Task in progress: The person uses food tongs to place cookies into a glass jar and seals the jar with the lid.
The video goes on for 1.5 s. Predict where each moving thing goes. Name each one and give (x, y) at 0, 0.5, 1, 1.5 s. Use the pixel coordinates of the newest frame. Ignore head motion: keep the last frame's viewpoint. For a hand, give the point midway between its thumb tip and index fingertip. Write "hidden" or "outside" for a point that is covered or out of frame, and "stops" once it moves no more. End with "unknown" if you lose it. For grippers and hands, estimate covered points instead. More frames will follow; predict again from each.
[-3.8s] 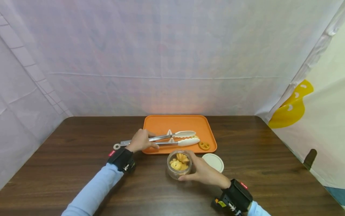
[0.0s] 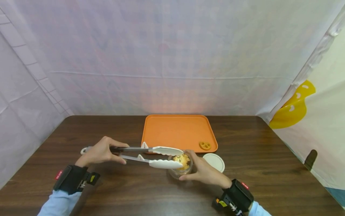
metal tongs with white tips: (135, 154) (135, 154) (138, 139) (150, 138)
left hand: (127, 154) (127, 154) (134, 142) (147, 139)

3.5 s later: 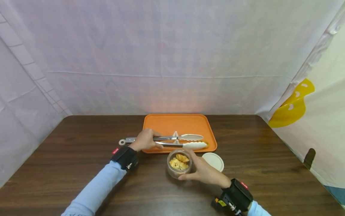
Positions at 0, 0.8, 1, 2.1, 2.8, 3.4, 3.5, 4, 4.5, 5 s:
metal tongs with white tips: (163, 142) (151, 136) (148, 136) (150, 138) (149, 137) (155, 139) (155, 139) (155, 140) (155, 140) (149, 138)
pretzel-shaped cookie: (204, 143) (195, 142) (192, 145) (192, 145) (189, 139) (187, 135) (187, 135) (188, 136) (187, 136) (185, 132)
left hand: (163, 143) (146, 137) (145, 137) (149, 139) (148, 137) (152, 140) (153, 140) (153, 141) (152, 142) (145, 139)

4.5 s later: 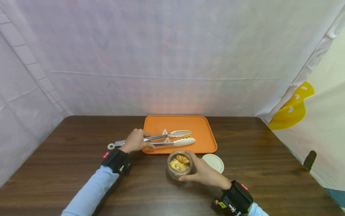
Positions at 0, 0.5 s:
left hand: (153, 142) (146, 139)

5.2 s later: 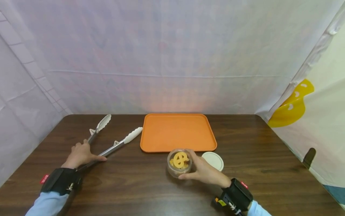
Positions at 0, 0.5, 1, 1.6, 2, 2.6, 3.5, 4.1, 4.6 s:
round white jar lid: (212, 161) (212, 161) (212, 161) (212, 161) (212, 161) (211, 162) (196, 152) (180, 159) (179, 159)
left hand: (96, 151) (119, 139) (165, 157) (176, 162) stops
right hand: (179, 162) (179, 162) (179, 162) (178, 164) (184, 163) (204, 163) (191, 150) (175, 161) (175, 160)

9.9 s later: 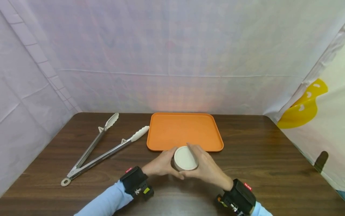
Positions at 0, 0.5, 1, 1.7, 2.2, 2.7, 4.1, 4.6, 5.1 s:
glass cookie jar: (185, 163) (185, 164) (185, 164) (186, 164) (186, 164) (188, 163) (239, 142) (244, 140) (242, 141)
round white jar lid: (186, 158) (186, 158) (186, 158) (186, 159) (186, 159) (189, 158) (240, 138) (245, 135) (243, 136)
right hand: (182, 157) (183, 158) (183, 158) (184, 159) (185, 160) (187, 161) (239, 140) stops

